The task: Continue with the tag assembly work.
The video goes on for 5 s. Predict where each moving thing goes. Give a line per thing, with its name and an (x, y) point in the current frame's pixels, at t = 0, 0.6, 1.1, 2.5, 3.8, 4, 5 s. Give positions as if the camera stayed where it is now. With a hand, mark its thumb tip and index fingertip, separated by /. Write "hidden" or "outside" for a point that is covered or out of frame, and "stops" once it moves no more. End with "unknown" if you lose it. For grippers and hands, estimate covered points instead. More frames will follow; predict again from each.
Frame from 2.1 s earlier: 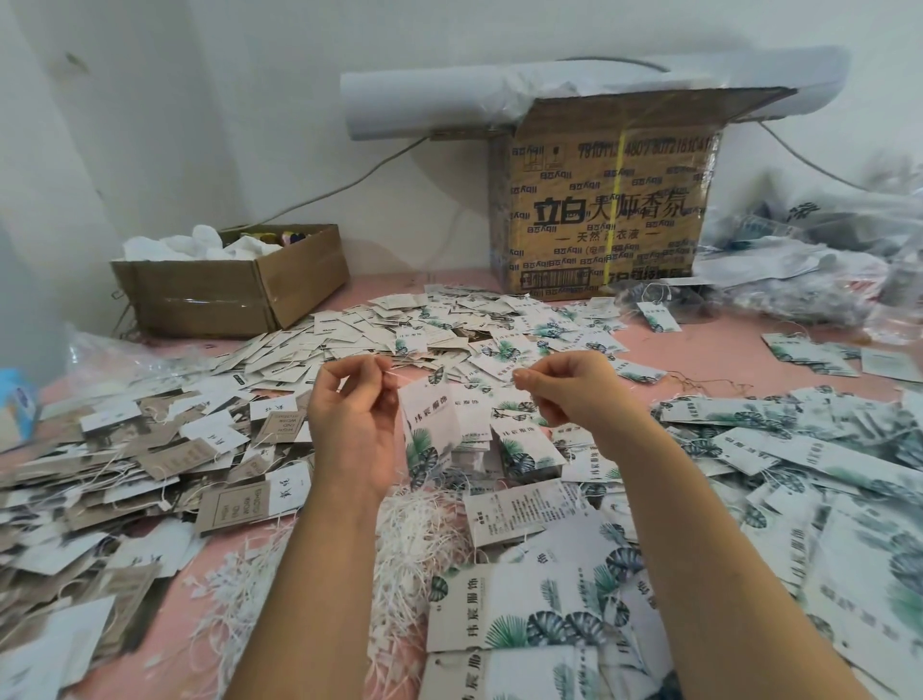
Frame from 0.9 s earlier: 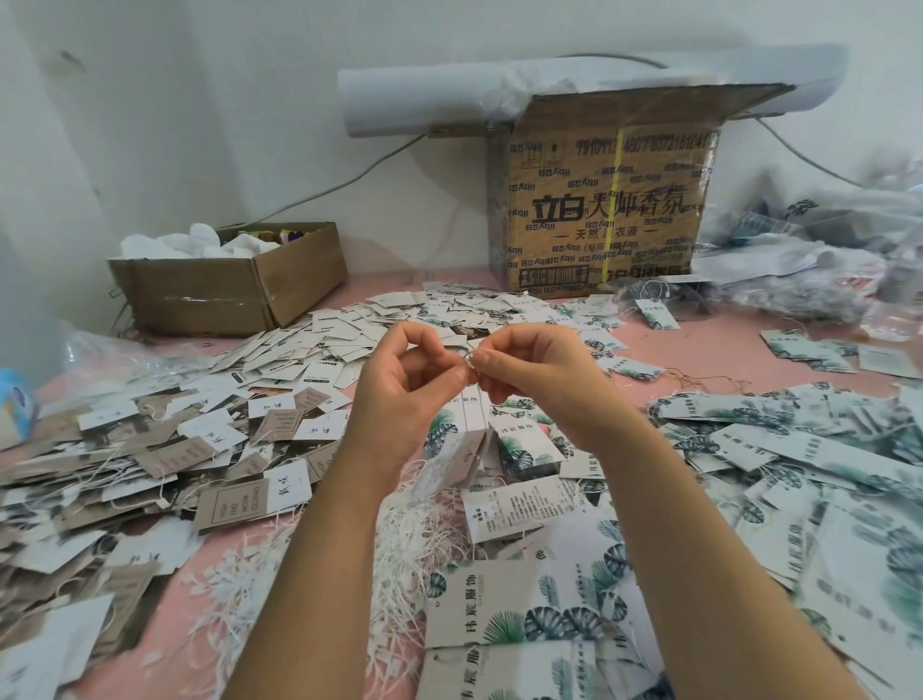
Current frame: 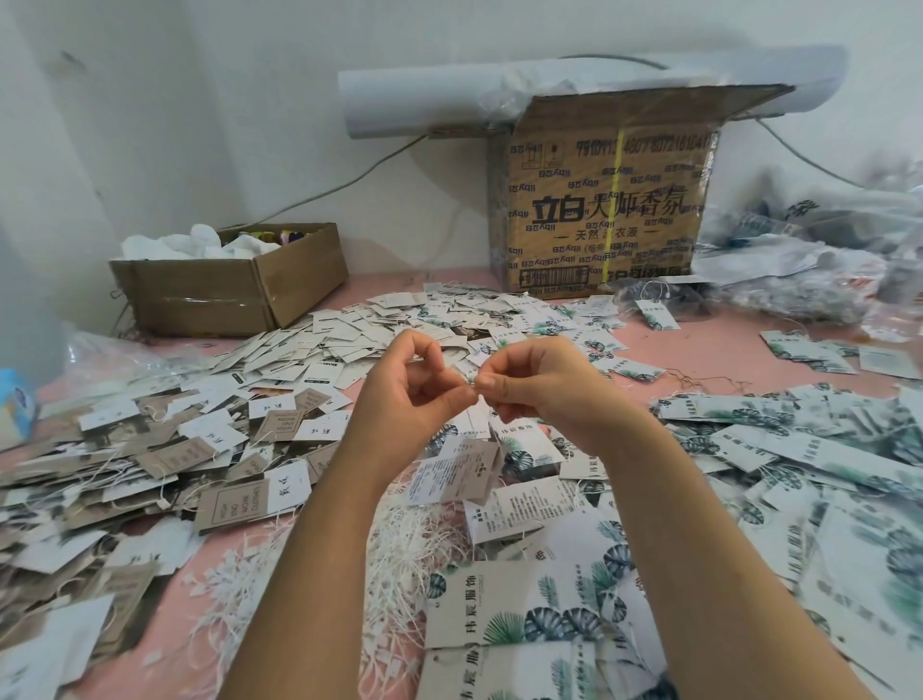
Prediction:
leaf-print hang tag pair: (456, 471) (450, 470) (473, 426) (504, 575) (514, 608) stops
white tag string: (473, 384) (472, 392) (487, 370) hidden hidden hidden hidden
white tag string: hidden hidden hidden hidden (450, 450) (452, 423) (480, 434)
left hand: (480, 390)/(442, 372) (474, 378)/(456, 385) (480, 429)/(477, 384) (428, 463)/(418, 454) (445, 455)/(445, 454) (458, 447)/(467, 437) (452, 427)/(464, 430)
right hand: (468, 385)/(477, 391) (461, 367)/(468, 385) (502, 314)/(503, 323) (492, 556)/(507, 548) (451, 435)/(467, 478) (441, 404)/(455, 461) (498, 422)/(484, 351)

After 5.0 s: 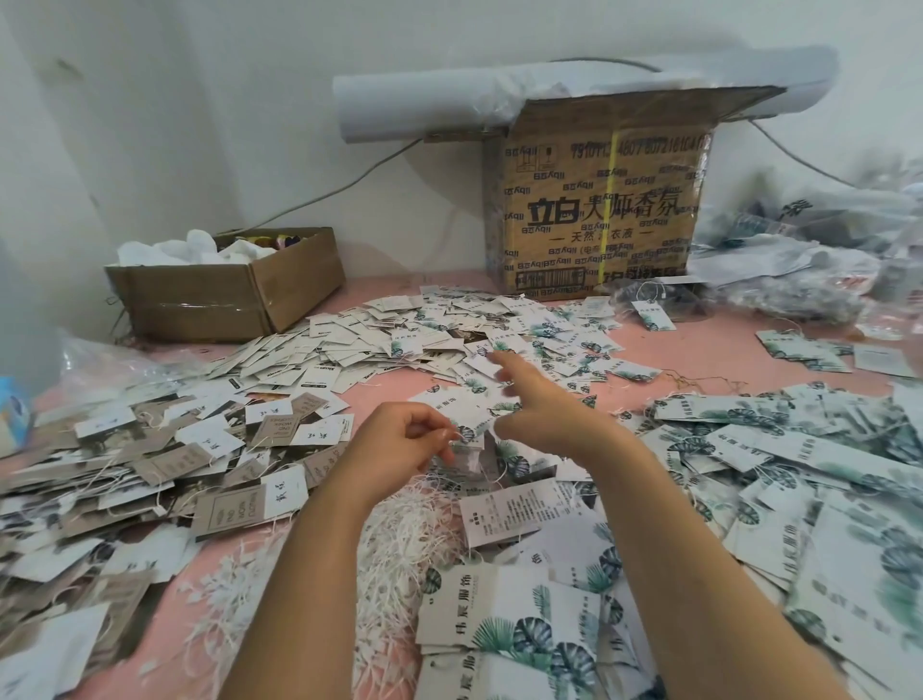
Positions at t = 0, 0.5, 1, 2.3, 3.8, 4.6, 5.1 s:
translucent leaf-print hang tag: (453, 407) (456, 413) (458, 416) (429, 394) (438, 399) (454, 418) (457, 419)
leaf-print card tag: hidden hidden (519, 447) (524, 427) (455, 427) hidden hidden
white tag string: (476, 437) hidden hidden hidden hidden (466, 364) (464, 363)
left hand: (448, 430)/(459, 433) (443, 401)/(442, 387) (451, 421)/(441, 406) (423, 415)/(427, 432) (428, 379)/(438, 380) (444, 385)/(452, 370) (450, 380)/(459, 358)
right hand: (494, 425)/(479, 353) (479, 419)/(481, 386) (515, 393)/(490, 391) (515, 426)/(543, 436) (450, 382)/(477, 421) (469, 359)/(470, 371) (461, 361)/(466, 370)

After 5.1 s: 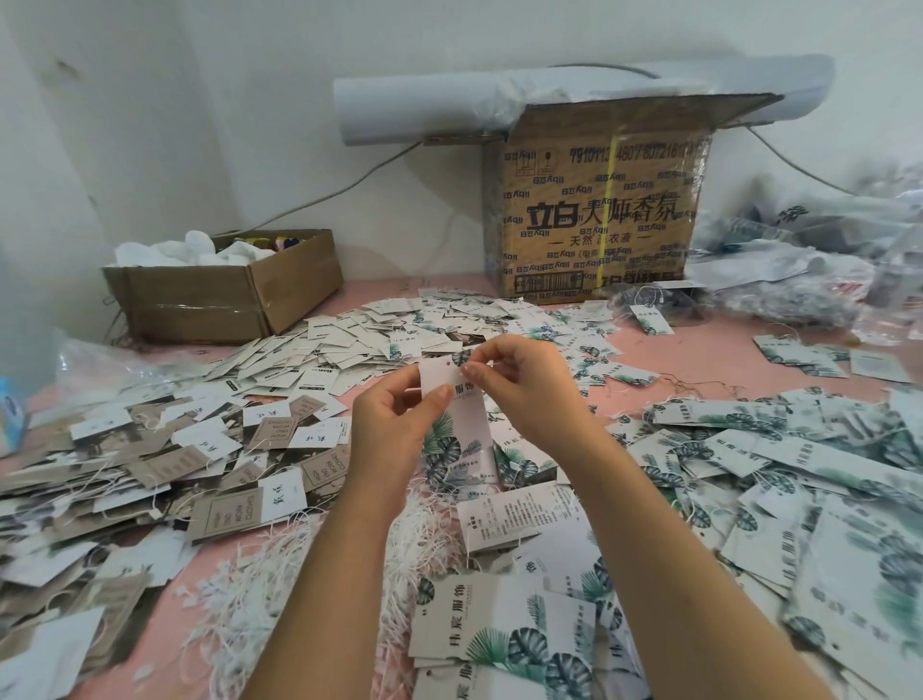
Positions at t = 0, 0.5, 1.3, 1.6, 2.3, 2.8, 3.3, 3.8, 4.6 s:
translucent leaf-print hang tag: (457, 423) (462, 420) (466, 434) (444, 433) (416, 438) (452, 455) (454, 459) stops
white tag string: (464, 367) (466, 360) (442, 374) (441, 382) (456, 371) (458, 382) (459, 374) (466, 377) (468, 376)
left hand: (450, 383)/(459, 362) (466, 385)/(465, 359) (447, 387)/(451, 374) (406, 375)/(417, 377) (386, 367)/(390, 364) (445, 375)/(447, 363) (455, 383)/(450, 375) (465, 374)/(475, 379) (469, 382)/(481, 388)
right hand: (461, 364)/(467, 374) (463, 355)/(465, 361) (440, 371)/(447, 381) (453, 375)/(468, 395) (522, 362)/(518, 359) (473, 378)/(470, 369) (454, 376)/(458, 378) (461, 366)/(465, 377) (463, 371)/(457, 374)

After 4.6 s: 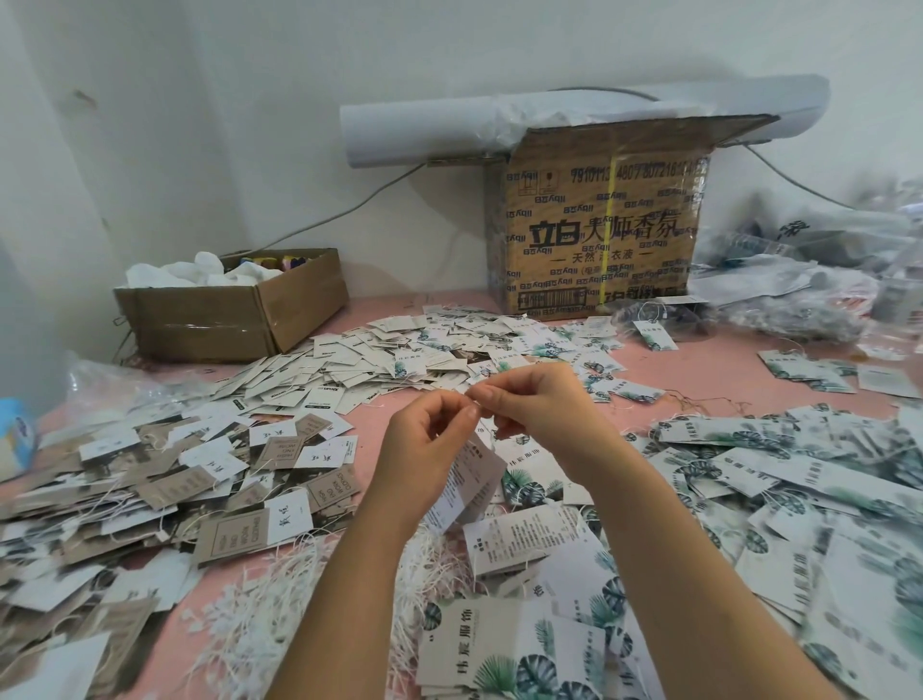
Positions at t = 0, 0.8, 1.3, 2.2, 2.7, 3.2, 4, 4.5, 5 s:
translucent leaf-print hang tag: (464, 483) (458, 482) (462, 481) (464, 456) (452, 445) (536, 634) (535, 654) stops
white tag string: (473, 397) (465, 393) (464, 387) (494, 375) (471, 396) hidden hidden hidden hidden
white tag string: hidden hidden hidden hidden hidden hidden (432, 531) (452, 463) (465, 439)
left hand: (474, 403)/(486, 408) (470, 396)/(472, 402) (475, 388)/(459, 398) (467, 431)/(454, 394) (450, 416)/(430, 378) (443, 427)/(443, 443) (436, 531)/(429, 530) (456, 450)/(459, 454) (460, 422)/(454, 446)
right hand: (468, 392)/(463, 395) (461, 396)/(465, 405) (464, 386)/(463, 402) (511, 355)/(510, 351) (468, 400)/(456, 407) (497, 568)/(479, 570) (479, 523)/(480, 529) (452, 470)/(457, 487) (466, 428)/(468, 440)

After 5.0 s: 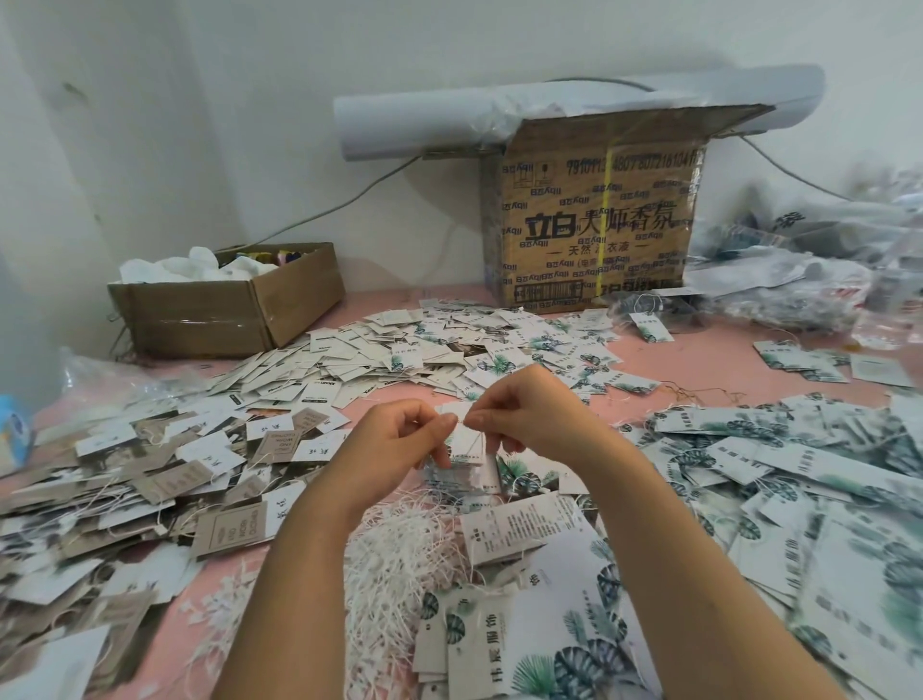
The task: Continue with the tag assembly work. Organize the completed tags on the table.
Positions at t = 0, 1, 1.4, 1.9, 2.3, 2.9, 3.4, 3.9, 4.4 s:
translucent leaf-print hang tag: (459, 433) (459, 433) (459, 433) (459, 433) (459, 433) (462, 432) (459, 428) (450, 414) (421, 394)
white tag string: (461, 430) (495, 385) (562, 360) (490, 366) (501, 402) hidden hidden hidden hidden
left hand: (456, 413)/(450, 437) (470, 441)/(479, 470) (471, 462)/(480, 485) (443, 449)/(449, 456) (438, 461)/(428, 471) (449, 483)/(461, 430) (448, 466)/(451, 423) (444, 457)/(439, 415) (419, 397)/(424, 410)
right hand: (462, 419)/(465, 431) (515, 328)/(504, 356) (580, 330)/(565, 338) (502, 380)/(493, 364) (497, 394)/(492, 410) (459, 442)/(490, 432) (464, 432)/(501, 455) (468, 419)/(491, 437) (449, 403)/(460, 432)

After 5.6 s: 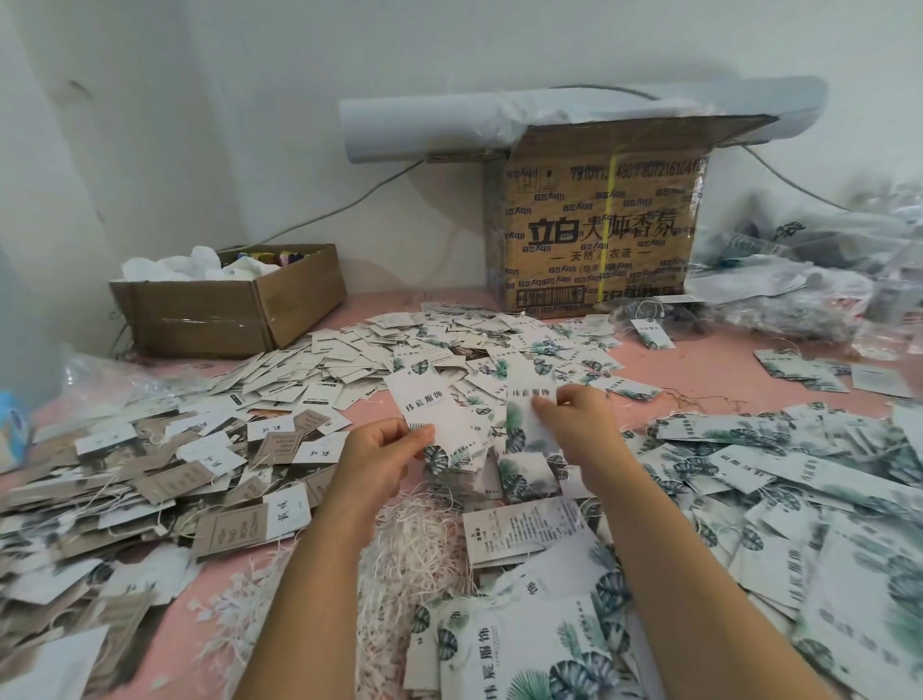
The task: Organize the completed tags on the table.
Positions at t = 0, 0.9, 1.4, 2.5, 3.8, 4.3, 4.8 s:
translucent leaf-print hang tag: (434, 416) (449, 435) (466, 436) (465, 437) (449, 433) (433, 450) (462, 479)
leaf-print card tag: (531, 410) (465, 449) hidden hidden hidden hidden hidden
white tag string: hidden hidden (485, 373) (479, 379) (481, 392) (478, 389) (467, 395)
left hand: (432, 426)/(422, 451) (439, 417)/(446, 433) (462, 416)/(475, 384) (470, 415)/(491, 373) (430, 383)/(436, 395) (412, 388)/(410, 384) (444, 395)/(435, 376)
right hand: (533, 397)/(545, 416) (469, 409)/(493, 434) (491, 374)/(482, 376) (484, 380)/(479, 390) (511, 389)/(524, 408) (543, 377)/(539, 370) (481, 388)/(477, 382)

